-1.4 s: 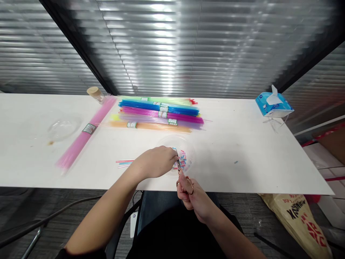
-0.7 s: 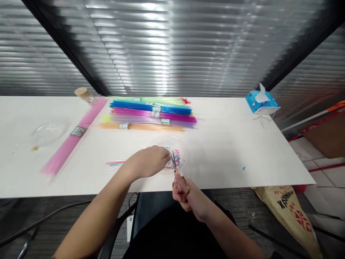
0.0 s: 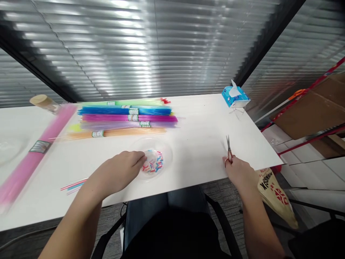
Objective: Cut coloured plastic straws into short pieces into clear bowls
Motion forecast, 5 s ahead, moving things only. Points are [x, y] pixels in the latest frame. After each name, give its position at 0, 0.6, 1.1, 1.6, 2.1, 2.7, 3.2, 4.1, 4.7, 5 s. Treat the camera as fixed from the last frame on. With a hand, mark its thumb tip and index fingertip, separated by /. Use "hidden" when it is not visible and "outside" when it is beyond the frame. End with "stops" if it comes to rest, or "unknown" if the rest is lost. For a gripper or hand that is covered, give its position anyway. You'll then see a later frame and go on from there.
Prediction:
rose-gold scissors: [230, 152] [203, 150] [158, 145] [157, 145] [156, 148] [157, 148] [158, 193] [154, 183] [153, 179] [152, 176]
small bunch of pink and blue straws: [103, 175] [101, 177] [97, 182] [106, 179] [110, 180] [109, 179] [105, 179] [114, 182] [118, 174] [119, 166]
left hand: [146, 158]/[139, 171] [146, 157]/[137, 172] [137, 160]/[130, 176] [137, 157]/[141, 156] [135, 158]/[143, 158] [134, 165]/[129, 181] [127, 165]/[121, 179] [137, 170]/[136, 180] [139, 165]/[137, 175] [138, 165]/[137, 173]
right hand: [227, 158]/[229, 163] [195, 155]/[199, 166] [149, 154]/[160, 164] [141, 154]/[144, 170] [140, 157]/[151, 170] [142, 155]/[156, 166] [151, 211]/[170, 219] [148, 189]/[162, 210] [147, 183]/[164, 206] [151, 172]/[164, 199]

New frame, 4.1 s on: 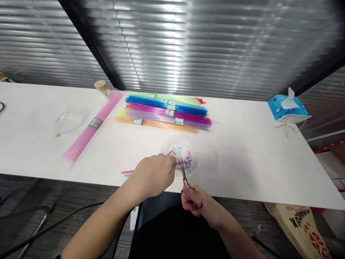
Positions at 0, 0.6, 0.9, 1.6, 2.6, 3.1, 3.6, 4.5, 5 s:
rose-gold scissors: [185, 180] [186, 176] [186, 173] [185, 172] [187, 177] [184, 174] [184, 175] [184, 171] [183, 171]
small bunch of pink and blue straws: [152, 168] [155, 162] [156, 154] hidden [157, 148] [157, 154] [157, 154] [161, 151] [160, 151]
right hand: [181, 185]/[191, 209] [182, 179]/[194, 206] [187, 170]/[195, 200] [185, 164]/[193, 194] [185, 170]/[191, 202] [181, 173]/[187, 202] [179, 174]/[186, 203] [181, 167]/[188, 196] [179, 169]/[187, 195]

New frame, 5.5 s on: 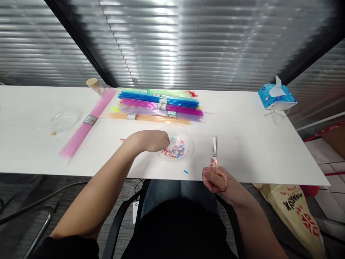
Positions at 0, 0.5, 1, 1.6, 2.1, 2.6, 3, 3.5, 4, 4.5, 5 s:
rose-gold scissors: [215, 160] [196, 175] [184, 187] [200, 142] [194, 140] [189, 144] [194, 143] [200, 140] [181, 171] [178, 163] [177, 160]
small bunch of pink and blue straws: [146, 142] [143, 147] [139, 146] [146, 153] [155, 152] [158, 153] [156, 150] [157, 149] stops
left hand: [165, 144]/[165, 146] [164, 143]/[162, 149] [158, 141]/[154, 151] [164, 142]/[160, 155] [169, 140]/[172, 134] [171, 144]/[179, 138] [172, 146]/[168, 161] [167, 144]/[163, 156] [169, 144]/[161, 157] [171, 147]/[165, 158] [171, 144]/[161, 156]
right hand: [201, 170]/[211, 192] [190, 173]/[186, 174] [187, 174]/[187, 174] [181, 143]/[180, 144] [175, 143]/[176, 152] [175, 143]/[185, 156] [176, 142]/[186, 153] [180, 142]/[187, 157] [173, 181]/[185, 188] [169, 172]/[180, 186] [173, 162]/[180, 185]

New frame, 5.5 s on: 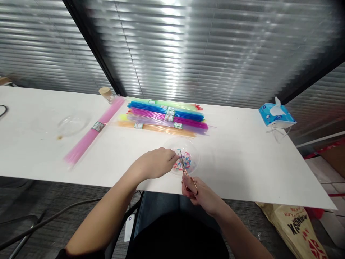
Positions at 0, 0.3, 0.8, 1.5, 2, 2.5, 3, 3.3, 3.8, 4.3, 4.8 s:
small bunch of pink and blue straws: [168, 159] [169, 158] [172, 152] stops
left hand: [180, 156]/[169, 168] [178, 157]/[171, 167] [179, 155]/[173, 161] [179, 156]/[172, 163] [180, 157]/[172, 163] [181, 153]/[173, 162] [177, 155]/[173, 163] [177, 156]/[172, 164] [179, 156]/[174, 163] stops
right hand: [182, 174]/[190, 196] [183, 174]/[190, 196] [189, 166]/[194, 191] [187, 163]/[193, 188] [187, 163]/[194, 188] [187, 168]/[190, 195] [186, 166]/[190, 191] stops

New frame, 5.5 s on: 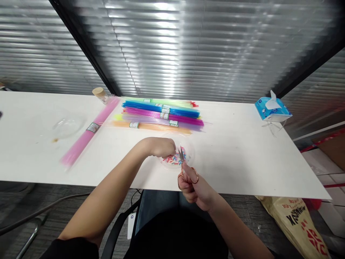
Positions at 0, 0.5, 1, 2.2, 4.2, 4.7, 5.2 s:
rose-gold scissors: [183, 165] [200, 149] [198, 151] [179, 167] [178, 160] [177, 164] [177, 164]
small bunch of pink and blue straws: [167, 149] [178, 152] [178, 154] [168, 146] [167, 145] [169, 147] [170, 149]
left hand: [170, 157]/[168, 156] [185, 156]/[184, 157] [179, 160]/[175, 165] [169, 145]/[161, 158] [163, 151]/[163, 158] [168, 149]/[167, 156] [169, 150]/[165, 160]
right hand: [182, 162]/[189, 186] [185, 151]/[185, 164] [183, 153]/[189, 167] [172, 172]/[185, 187] [173, 163]/[183, 181] [173, 167]/[180, 190] [172, 165]/[181, 186]

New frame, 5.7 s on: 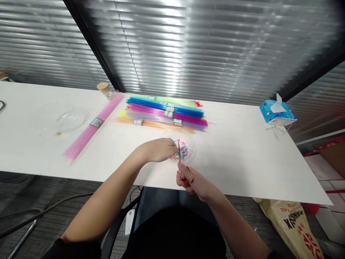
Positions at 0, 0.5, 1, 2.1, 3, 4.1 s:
rose-gold scissors: [181, 161] [182, 162] [182, 160] [198, 152] [211, 149] [184, 163]
small bunch of pink and blue straws: [174, 148] [175, 148] [175, 148] [177, 149] [184, 155] [175, 144]
left hand: [172, 151]/[169, 159] [173, 152]/[170, 158] [172, 151]/[169, 160] [173, 151]/[171, 159] [185, 157]/[173, 166] [176, 144]/[165, 154]
right hand: [178, 162]/[186, 183] [176, 164]/[187, 185] [178, 161]/[186, 183] [185, 155]/[190, 171] [192, 150]/[201, 165] [177, 171]/[190, 182]

